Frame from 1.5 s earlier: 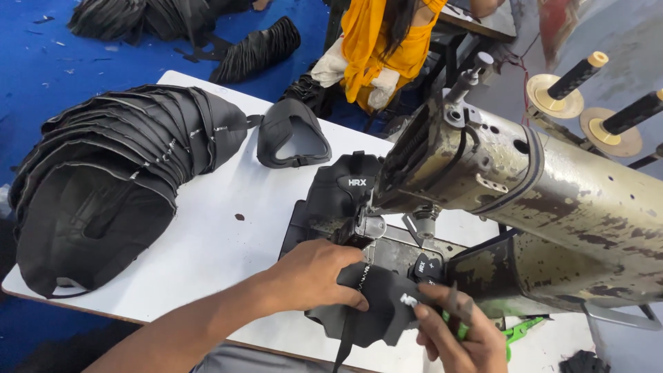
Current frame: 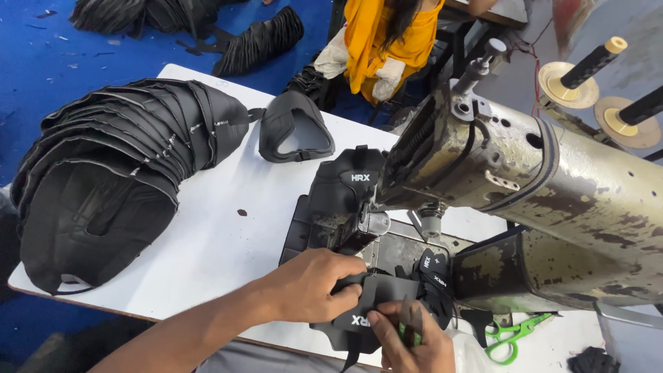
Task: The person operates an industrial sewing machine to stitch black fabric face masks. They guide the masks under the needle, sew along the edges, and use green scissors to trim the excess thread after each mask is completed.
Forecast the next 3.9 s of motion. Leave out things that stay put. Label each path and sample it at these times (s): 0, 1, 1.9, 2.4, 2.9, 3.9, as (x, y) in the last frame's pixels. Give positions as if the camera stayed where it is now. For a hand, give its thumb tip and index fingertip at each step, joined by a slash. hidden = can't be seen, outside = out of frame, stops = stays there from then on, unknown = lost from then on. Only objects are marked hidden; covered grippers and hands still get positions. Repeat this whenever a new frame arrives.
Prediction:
black fabric shell with strap: (357, 316) (360, 320) (345, 314) (346, 314) (350, 306) (348, 301)
green thread snips: (410, 325) (419, 300) (402, 287) (401, 286) (404, 280) (401, 277)
black HRX logo patch: (363, 320) (359, 317) (347, 311) (349, 313) (349, 305) (349, 302)
left hand: (357, 293)/(353, 285) (362, 297)/(348, 287) (351, 294)/(336, 285) (352, 295)/(336, 285) (352, 291)/(339, 277) (348, 292)/(340, 276)
right hand: (374, 318)/(381, 316) (388, 294)/(400, 265) (354, 312)/(384, 282) (358, 308)/(382, 284) (358, 300)/(382, 279) (357, 299)/(383, 278)

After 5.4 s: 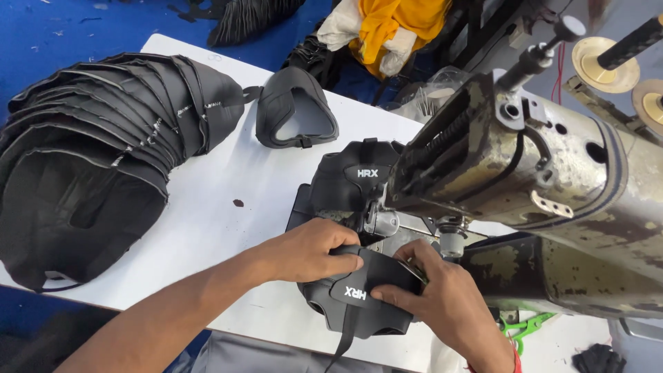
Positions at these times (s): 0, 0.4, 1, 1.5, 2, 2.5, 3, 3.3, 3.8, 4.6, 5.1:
black fabric shell with strap: (357, 292) (360, 247) (356, 232) (362, 221) (357, 224) (349, 232) (353, 226) (353, 219) (338, 213) (344, 221) (320, 271)
black fabric shell with HRX logo: (352, 178) (352, 178) (352, 178) (352, 178) (352, 178) (352, 178) (352, 178) (352, 178) (340, 153) (334, 153) (318, 170)
green thread snips: (414, 271) (413, 239) (412, 230) (409, 232) (407, 235) (405, 237) (405, 245) hidden hidden (411, 251) (408, 271)
black HRX logo patch: (355, 293) (355, 255) (352, 242) (355, 225) (352, 221) (347, 218) (351, 206) (350, 200) (344, 208) (348, 220) (348, 220)
left hand: (359, 264)/(339, 265) (358, 233)/(349, 240) (351, 229)/(355, 226) (350, 221)/(357, 218) (352, 195)/(360, 171) (357, 233)/(345, 197) (350, 219)/(351, 174) (355, 223)/(355, 181) (346, 234)/(326, 207) (327, 195)/(323, 192) (310, 230)/(309, 257)
right hand: (373, 292)/(402, 256) (373, 260)/(399, 227) (372, 250)/(384, 217) (374, 233)/(382, 218) (371, 240)/(389, 219) (370, 239)/(389, 225) (378, 234)/(394, 230) (399, 239)/(404, 217) (408, 226)/(406, 204) (389, 231)/(397, 223) (427, 249)/(427, 245)

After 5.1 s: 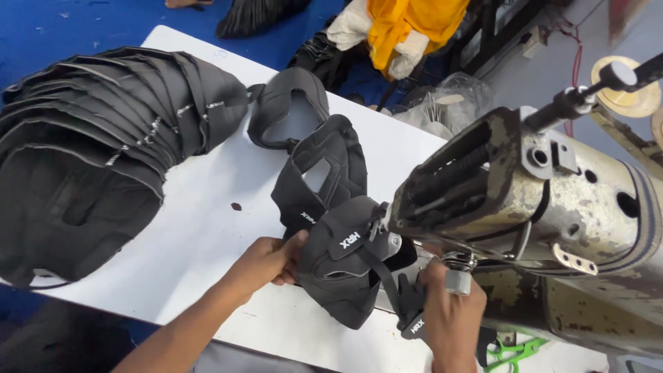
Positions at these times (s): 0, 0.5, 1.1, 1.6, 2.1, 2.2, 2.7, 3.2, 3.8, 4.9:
black fabric shell with strap: (344, 259) (344, 259) (344, 259) (344, 259) (344, 259) (344, 259) (344, 259) (352, 276) stops
black fabric shell with HRX logo: (321, 174) (309, 163) (312, 158) (314, 159) (305, 154) (310, 148) (289, 101) stops
green thread snips: (408, 288) (403, 310) hidden hidden (389, 295) (401, 320) (424, 330) (410, 289) (398, 266) (407, 264)
black HRX logo patch: (349, 240) (349, 240) (349, 240) (349, 240) (349, 240) (349, 240) (349, 240) (353, 255) (346, 252) (350, 247)
left hand: (309, 235)/(307, 261) (289, 201)/(270, 183) (279, 230)/(282, 221) (275, 244)/(292, 230) (280, 221)/(297, 203) (293, 196)/(307, 185) (326, 199)/(319, 169) (355, 285)/(354, 241) (346, 243)/(340, 247) (353, 250)/(344, 238)
right hand: (428, 264)/(428, 259) (378, 302)/(406, 284) (318, 229)/(344, 229) (322, 232)/(346, 232) (355, 282)/(378, 269) (373, 308)/(389, 298) (402, 322)/(399, 313) (437, 258)/(422, 251) (362, 262)/(381, 252) (379, 253)/(390, 263)

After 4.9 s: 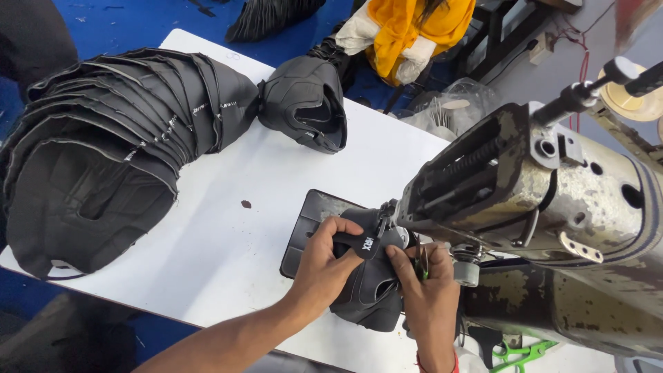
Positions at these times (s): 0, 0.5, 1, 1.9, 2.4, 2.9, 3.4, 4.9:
black fabric shell with strap: (369, 269) (373, 275) (383, 278) (380, 273) (376, 276) (374, 277) (372, 256) (376, 242)
green thread snips: (423, 262) (419, 261) (446, 289) (441, 285) (437, 265) (426, 264) (426, 261) (444, 264)
black HRX logo patch: (368, 245) (368, 247) (370, 247) (369, 246) (369, 246) (370, 249) (369, 247) (375, 230)
left hand: (369, 248)/(360, 236) (372, 252)/(359, 236) (376, 251)/(363, 235) (374, 250)/(363, 234) (371, 252)/(361, 234) (373, 256)/(361, 230) (372, 240)/(371, 237) (372, 246)/(371, 219)
right hand: (394, 252)/(405, 262) (391, 251)/(407, 263) (436, 254)/(419, 251) (423, 256)/(412, 254) (401, 260)/(400, 252) (390, 255)/(400, 239) (391, 252)/(400, 234) (422, 244)/(418, 234)

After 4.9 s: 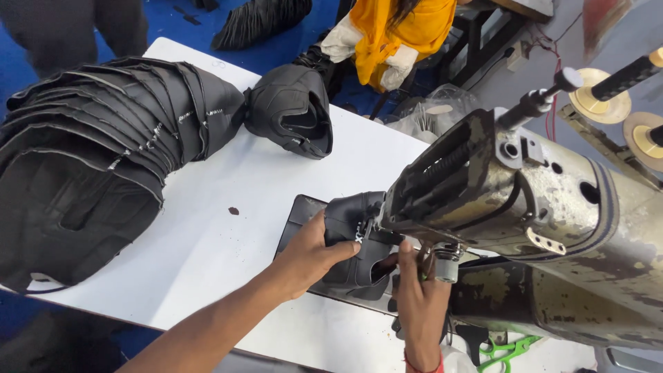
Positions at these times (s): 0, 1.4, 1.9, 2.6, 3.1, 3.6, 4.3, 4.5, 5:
black fabric shell with strap: (355, 243) (356, 223) (354, 222) (351, 220) (347, 226) (348, 245) (341, 249) (344, 248) (347, 247)
green thread snips: (426, 264) (376, 292) (390, 287) (395, 283) (398, 280) (380, 301) (384, 294) (385, 297) (388, 290)
black HRX logo patch: (359, 233) (363, 215) (360, 214) (358, 211) (354, 219) (346, 237) (343, 239) (348, 240) (350, 244)
left hand: (356, 249)/(356, 223) (357, 233)/(358, 195) (355, 234)/(351, 200) (350, 208)/(349, 199) (346, 224)/(320, 258) (358, 216)/(361, 178) (350, 241)/(356, 204) (344, 251)/(349, 210) (343, 266)/(353, 224)
right hand: (404, 245)/(401, 236) (364, 276)/(372, 251) (375, 269)/(378, 246) (380, 261)/(382, 239) (385, 267)/(390, 247) (375, 292)/(373, 255) (379, 287)/(377, 250) (384, 281)/(378, 252) (390, 275)/(377, 250)

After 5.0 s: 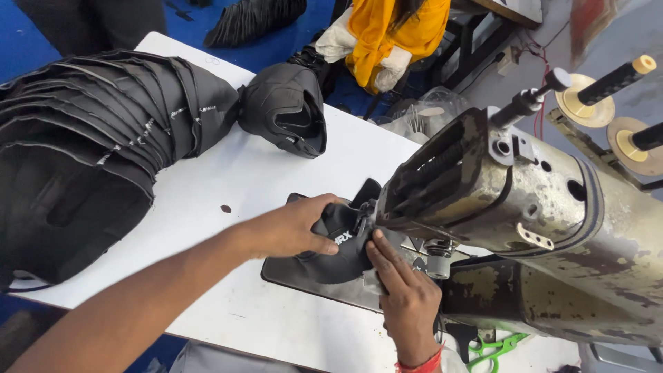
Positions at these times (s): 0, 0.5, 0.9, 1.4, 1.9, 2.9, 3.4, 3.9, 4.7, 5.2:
black fabric shell with strap: (340, 240) (343, 232) (345, 222) (341, 202) (357, 192) (360, 197) stops
black fabric shell: (67, 212) (67, 212) (67, 212) (67, 212) (67, 212) (67, 212) (152, 252) (227, 286) (295, 316) outside
green thread snips: (380, 282) (382, 275) (372, 281) (381, 285) (401, 283) (426, 279) (437, 300) (450, 316) (423, 363) (472, 359)
black HRX logo patch: (343, 237) (350, 226) (355, 215) (361, 201) (368, 186) (372, 194) stops
black HRX logo patch: hidden hidden hidden hidden hidden hidden (427, 282) (431, 303) (388, 356) (420, 370)
left hand: (336, 257)/(347, 216) (348, 232)/(359, 202) (354, 216)/(370, 208) (364, 200)/(389, 189) (382, 163)/(380, 156) (114, 241)/(110, 230) unknown
right hand: (383, 267)/(370, 242) (383, 252)/(376, 234) (382, 259)/(379, 242) (382, 271)/(380, 249) (347, 347)/(348, 341) (411, 280)/(429, 279) (427, 287)/(430, 290) (416, 308)/(417, 307) (398, 350)/(396, 342) (427, 354)/(425, 346)

